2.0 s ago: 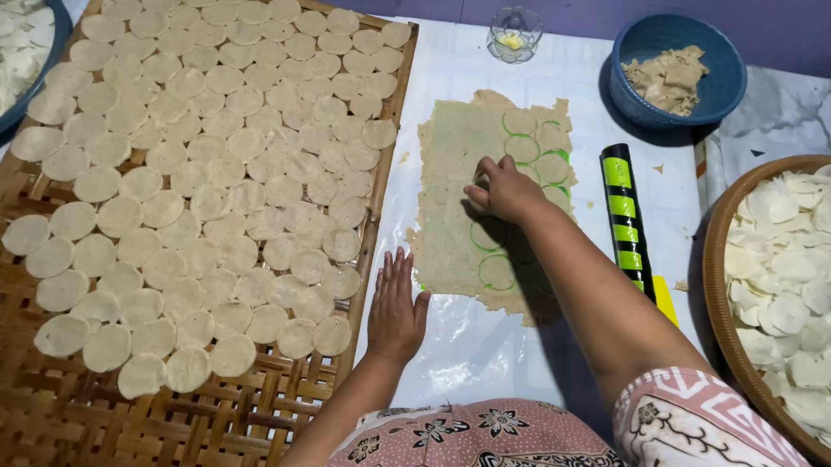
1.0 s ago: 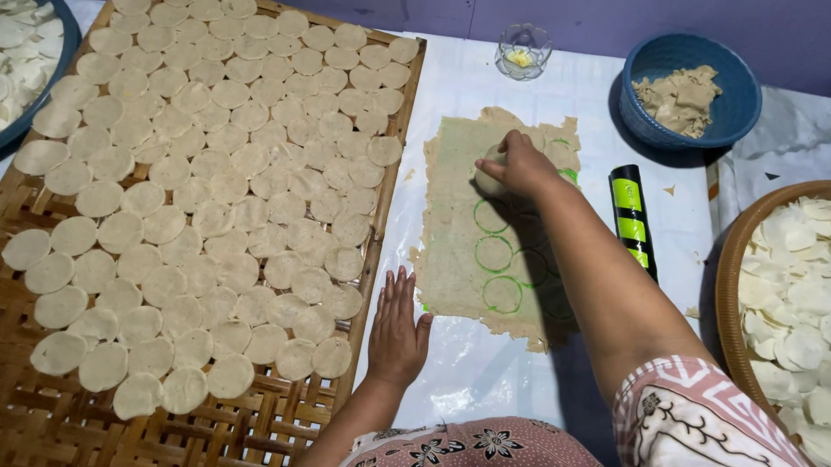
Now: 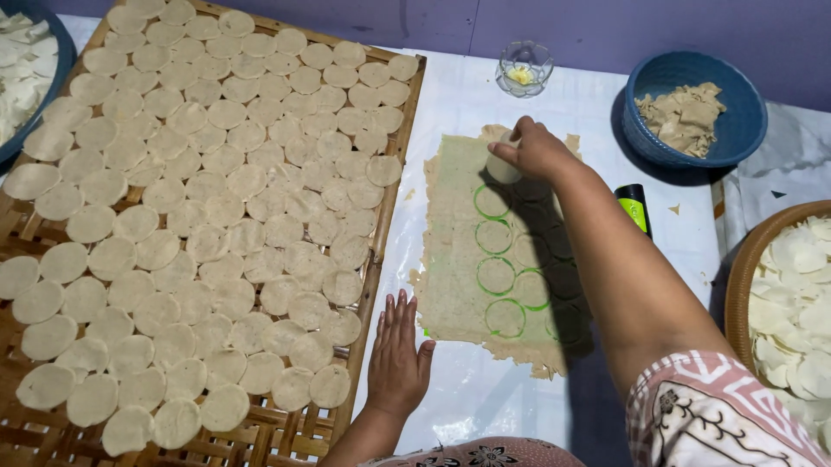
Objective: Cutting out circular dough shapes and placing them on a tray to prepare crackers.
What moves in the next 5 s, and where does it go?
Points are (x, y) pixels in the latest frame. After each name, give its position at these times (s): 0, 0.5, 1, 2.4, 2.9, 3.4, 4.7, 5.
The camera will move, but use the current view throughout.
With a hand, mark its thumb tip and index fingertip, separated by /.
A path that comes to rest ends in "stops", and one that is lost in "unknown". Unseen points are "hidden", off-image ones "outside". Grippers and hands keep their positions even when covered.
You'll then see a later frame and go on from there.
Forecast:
clear plastic ring cutter: (505, 166) (488, 167) (489, 167) (465, 159) (459, 176) (461, 180) (464, 233) (458, 246)
right hand: (494, 146)/(517, 137) (477, 156)/(499, 141) (478, 158)/(500, 142) (453, 145)/(475, 135) (444, 177)/(464, 153) (448, 172)/(468, 153) (450, 225)/(469, 206) (440, 244)/(460, 226)

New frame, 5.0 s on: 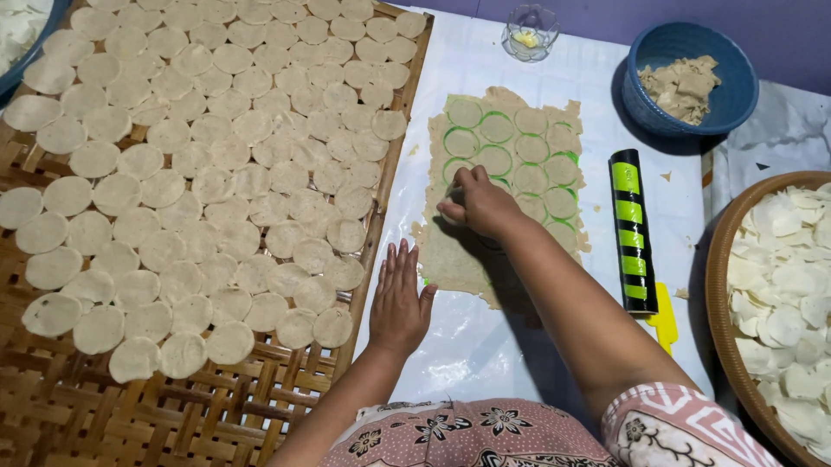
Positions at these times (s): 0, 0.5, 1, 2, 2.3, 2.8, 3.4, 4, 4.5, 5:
clear plastic ring cutter: (456, 209) (455, 206) (462, 236) (474, 248) (595, 267) (624, 243) (639, 236) stops
black and green striped rolling pin: (632, 231) (632, 231) (632, 231) (632, 231) (632, 231) (660, 216) (667, 222) stops
right hand: (438, 205)/(458, 189) (439, 204)/(457, 189) (450, 233)/(467, 213) (469, 243)/(485, 224) (591, 261)/(621, 254) (624, 246)/(648, 219) (590, 288)/(586, 280) (575, 304)/(589, 298) (548, 321)/(573, 309) (522, 321)/(537, 304)

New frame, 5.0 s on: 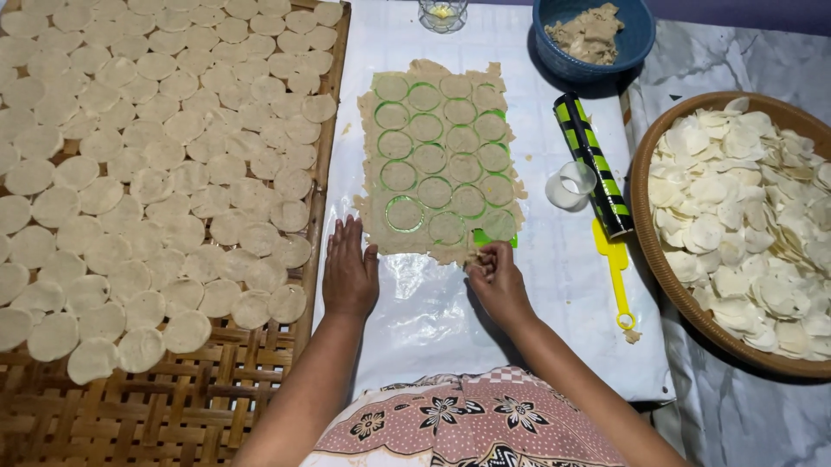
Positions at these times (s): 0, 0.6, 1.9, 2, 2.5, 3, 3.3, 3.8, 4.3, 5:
excess dough trimmings: (441, 163) (444, 159) (438, 155) (438, 155) (442, 149) (441, 140) (438, 130) (438, 118) (437, 107) (436, 89)
left hand: (375, 245)/(360, 223) (376, 246)/(359, 220) (367, 226)/(365, 226) (396, 236)/(371, 224) (355, 210)/(352, 196) (387, 205)/(377, 180) (348, 167)/(343, 154) (346, 142)/(346, 132) (384, 148)/(380, 139) (371, 125)/(362, 118)
right hand: (471, 271)/(483, 252) (451, 271)/(464, 260) (477, 267)/(472, 266) (478, 267)/(472, 265) (525, 221)/(528, 217) (537, 195)/(538, 188) (523, 191)/(524, 181) (515, 165)/(520, 161) (509, 136)/(514, 129) (514, 105)/(513, 96)

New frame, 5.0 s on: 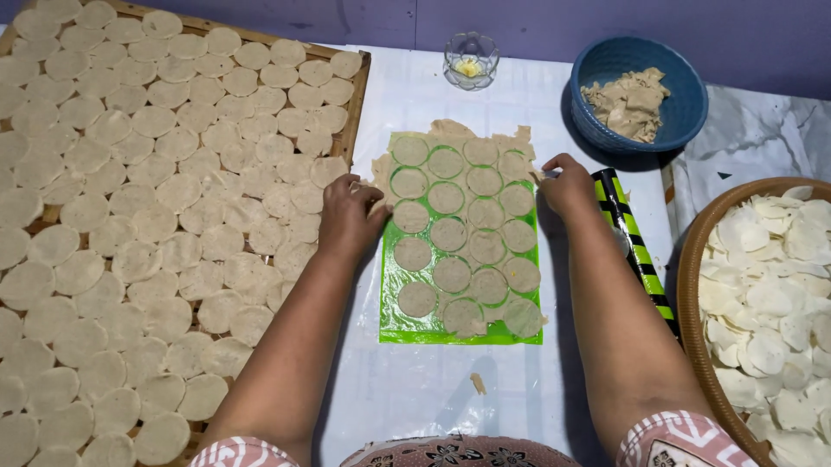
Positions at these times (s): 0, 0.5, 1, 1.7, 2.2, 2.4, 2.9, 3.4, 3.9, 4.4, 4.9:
excess dough trimmings: (461, 160) (454, 143) (463, 130) (451, 127) (437, 125) (427, 111) (408, 133) (379, 210) (355, 212) stops
left hand: (389, 208)/(380, 198) (351, 168)/(345, 161) (390, 159)/(389, 144) (389, 158)/(389, 141) (374, 104)/(372, 101) (390, 104)/(390, 84) (425, 143)/(401, 90) (366, 225)/(377, 195) (425, 184)/(428, 171) (460, 229)/(465, 218) (424, 250)/(431, 238)
right hand: (546, 183)/(545, 173) (563, 150)/(554, 149) (528, 137)/(538, 137) (489, 110)/(493, 94) (438, 104)/(442, 100) (435, 82)/(441, 79) (417, 119)/(416, 103) (457, 215)/(463, 211) (525, 214)/(532, 201) (535, 230)/(546, 240) (501, 215)/(505, 217)

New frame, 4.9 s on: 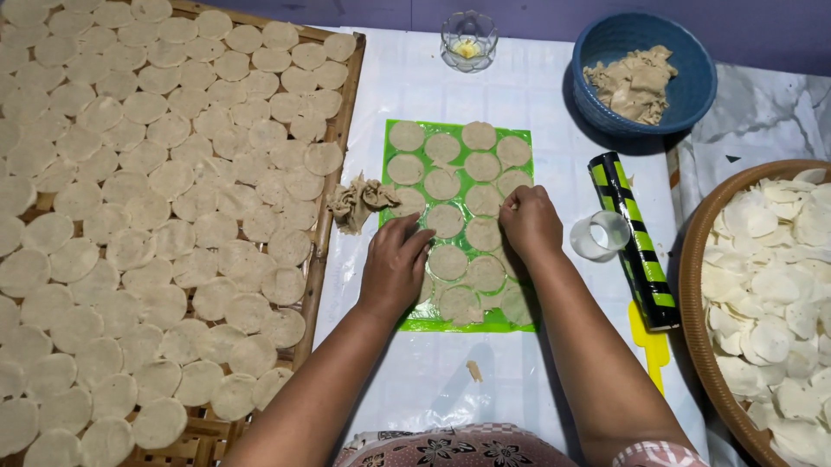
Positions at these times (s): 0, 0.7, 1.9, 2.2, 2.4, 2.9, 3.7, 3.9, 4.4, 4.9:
excess dough trimmings: (360, 202) (360, 202) (360, 202) (360, 202) (360, 202) (360, 202) (360, 202) (360, 202) (364, 195) (533, 174)
left hand: (427, 247)/(434, 235) (449, 179)/(446, 174) (444, 275)/(442, 272) (443, 291)/(448, 288) (432, 286)/(434, 281) (457, 295)/(450, 289) (385, 289)/(389, 288) (374, 271)/(376, 248) (365, 211)/(370, 199) (524, 184)/(545, 163)
right hand: (506, 211)/(511, 212) (527, 193)/(525, 189) (504, 282)/(508, 277) (500, 316)/(498, 309) (492, 313)/(496, 311) (569, 294)/(564, 285) (394, 300)/(388, 288) (384, 297)/(376, 272) (479, 304)/(463, 295) (537, 312)/(522, 302)

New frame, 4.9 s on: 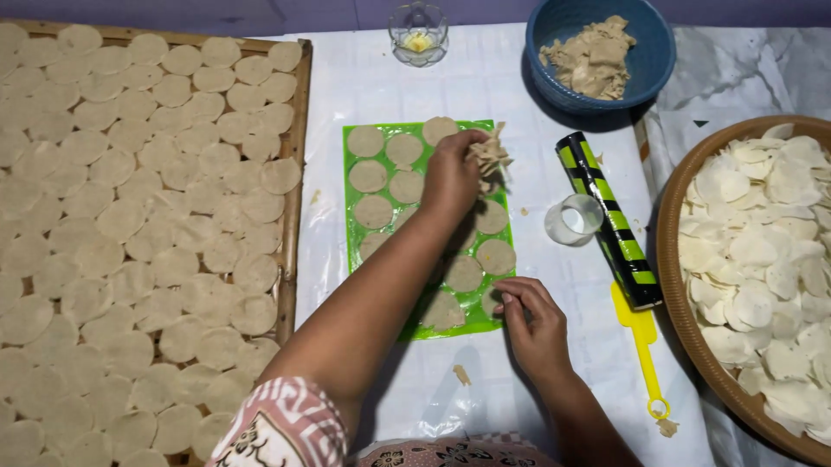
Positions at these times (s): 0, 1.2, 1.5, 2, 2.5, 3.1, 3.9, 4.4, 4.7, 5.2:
excess dough trimmings: (490, 156) (533, 163) stops
round dough disc: (468, 144) (468, 144) (464, 136) (488, 133) (488, 133) (488, 133) (486, 142) (454, 180) (425, 214) (393, 270)
left hand: (481, 167)/(499, 143) (353, 164)/(344, 143) (321, 180)/(311, 160) (387, 174)/(392, 164) (374, 148)/(377, 142) (540, 168)/(548, 139) (434, 183)/(440, 156) (440, 167)/(429, 110) (418, 222)/(420, 210) (380, 278)/(389, 264)
right hand: (508, 295)/(493, 287) (464, 162)/(470, 163) (466, 157)/(470, 154) (460, 178)/(463, 174) (533, 151)/(528, 144) (552, 169)/(551, 163) (498, 122)/(500, 122) (461, 140)/(462, 128) (431, 210)/(429, 192) (474, 282)/(467, 277)

